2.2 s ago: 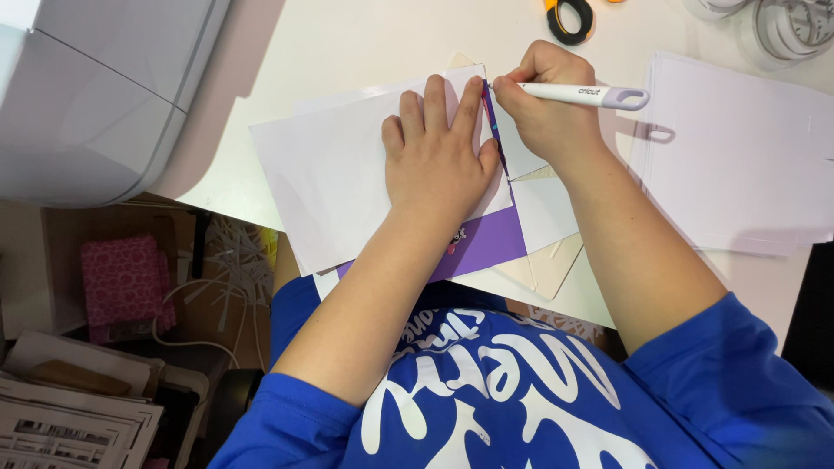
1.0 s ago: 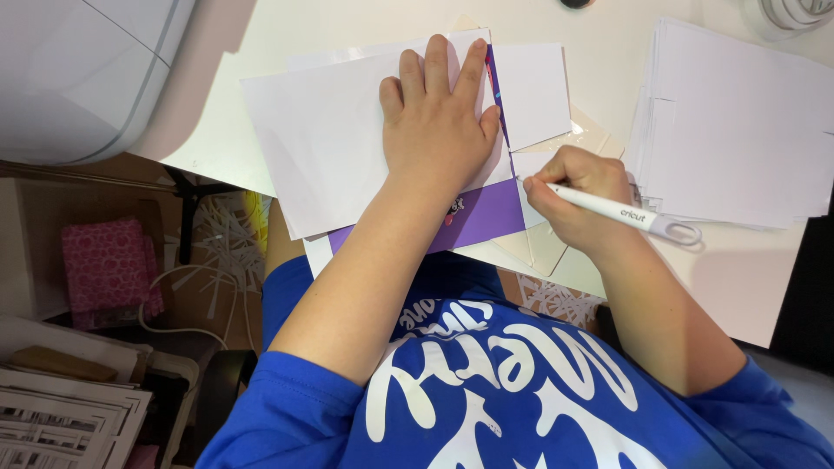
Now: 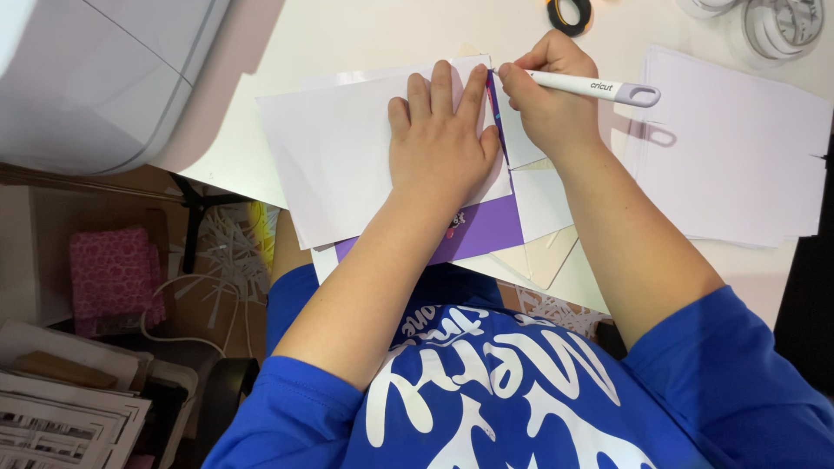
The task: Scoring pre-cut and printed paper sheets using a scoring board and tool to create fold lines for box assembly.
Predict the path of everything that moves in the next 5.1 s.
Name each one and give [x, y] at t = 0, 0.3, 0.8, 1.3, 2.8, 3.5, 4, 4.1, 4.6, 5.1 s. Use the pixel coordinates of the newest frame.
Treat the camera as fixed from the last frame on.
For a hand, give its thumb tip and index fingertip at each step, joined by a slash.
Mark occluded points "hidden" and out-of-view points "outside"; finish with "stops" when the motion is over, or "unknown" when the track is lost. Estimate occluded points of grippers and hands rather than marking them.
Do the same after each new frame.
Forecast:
white Cricut scoring stylus: [579, 85] [571, 83] [593, 186] [638, 266] [537, 248] [538, 247] [571, 216] [576, 198] [522, 215] [515, 229]
purple printed box sheet: [450, 202] [450, 202] [450, 202] [450, 202] [447, 192] [457, 196] [476, 156] [455, 137] [461, 128] [457, 125]
white paper template sheet: [374, 150] [374, 150] [374, 150] [374, 150] [395, 124] [406, 155] [382, 159] [388, 168] [426, 182] [412, 191]
left hand: [487, 128]/[478, 67] [488, 129]/[478, 67] [489, 127]/[478, 66] [494, 125]/[482, 64] [502, 151]/[499, 96] [436, 108]/[426, 37] [380, 87]/[364, 24] [356, 90]/[326, 46] [350, 144]/[334, 137] [327, 133]/[307, 120]
right hand: [506, 66]/[523, 77] [504, 66]/[520, 76] [519, 156]/[535, 172] [545, 227]/[556, 237] [500, 214]/[519, 199] [504, 213]/[523, 195] [537, 178]/[558, 158] [543, 164]/[562, 142] [490, 187]/[499, 171] [476, 202]/[485, 184]

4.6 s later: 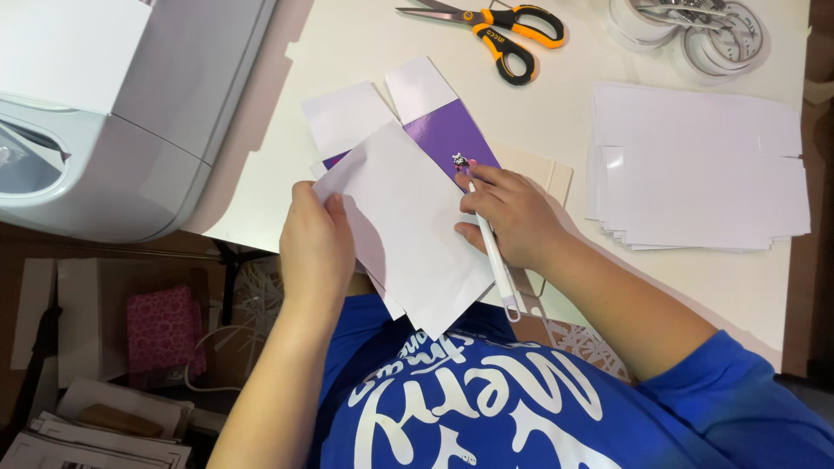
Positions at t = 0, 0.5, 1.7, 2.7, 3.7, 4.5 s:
white Cricut scoring stylus: [490, 245] [488, 258] [556, 174] [524, 166] [524, 173] [521, 171]
purple printed box sheet: [427, 176] [428, 173] [470, 184] [467, 188] stops
left hand: [331, 201]/[319, 197] [312, 194]/[297, 185] [397, 215]/[333, 166] [468, 214]/[434, 164] unknown
right hand: [458, 224]/[464, 209] [449, 237]/[457, 221] [510, 154]/[532, 134] [504, 134]/[520, 127] [510, 139]/[517, 132] [503, 139]/[514, 131]

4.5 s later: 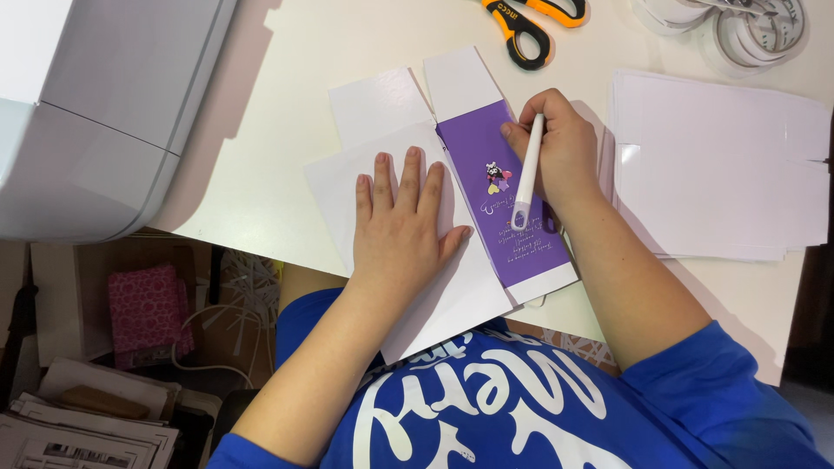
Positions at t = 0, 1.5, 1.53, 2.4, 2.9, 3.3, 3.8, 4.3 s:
white Cricut scoring stylus: [529, 169] [522, 159] [522, 159] [520, 145] [521, 147] [524, 148] [519, 150] [515, 151]
purple printed box sheet: [469, 189] [451, 173] [451, 173] [454, 167] stops
white paper template sheet: [407, 234] [385, 207] [385, 207] [384, 202] stops
left hand: [468, 226]/[436, 167] [450, 208]/[424, 142] [451, 209]/[425, 142] [453, 196]/[424, 132] stops
right hand: [511, 132]/[525, 125] [503, 113]/[520, 112] [504, 113]/[521, 113] [481, 116]/[517, 105] [493, 107]/[521, 103] [501, 108]/[519, 103] stops

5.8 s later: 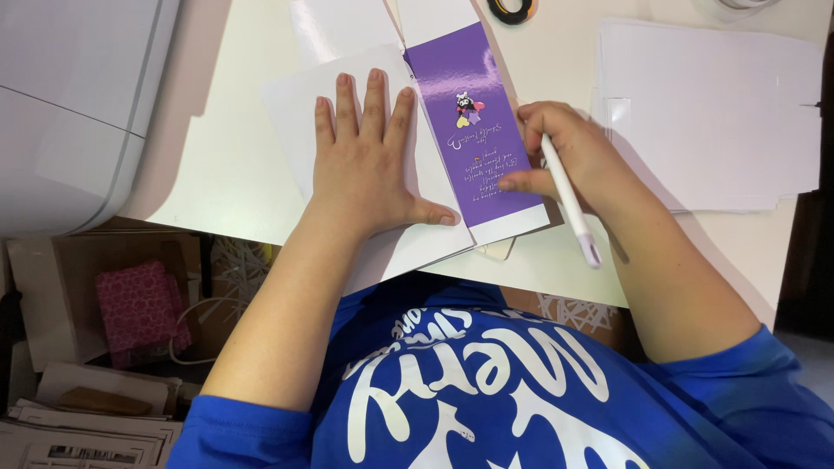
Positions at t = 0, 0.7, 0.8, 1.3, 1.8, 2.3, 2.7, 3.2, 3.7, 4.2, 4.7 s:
white Cricut scoring stylus: [568, 198] [573, 203] [573, 202] [575, 204] [575, 205] [573, 204] [507, 91] [487, 99] stops
right hand: [503, 185]/[532, 156] [514, 177]/[538, 158] [514, 175]/[539, 156] [513, 178]/[537, 159] [514, 176]/[538, 159] [515, 176]/[538, 157] [471, 44]/[505, 49] [464, 52]/[489, 50] stops

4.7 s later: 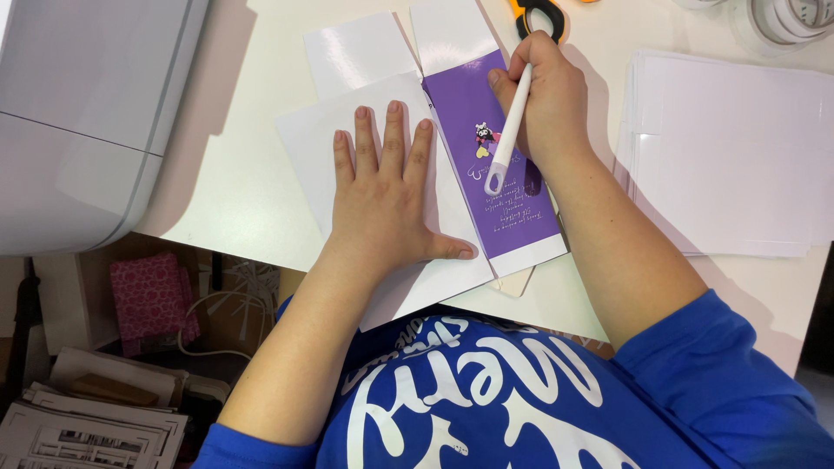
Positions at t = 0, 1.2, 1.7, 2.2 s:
white Cricut scoring stylus: [511, 128] [550, 171] [578, 220] [575, 221]
right hand: [495, 74]/[516, 80] [498, 149]/[540, 131] [521, 197]/[553, 174] [522, 194]/[552, 175]

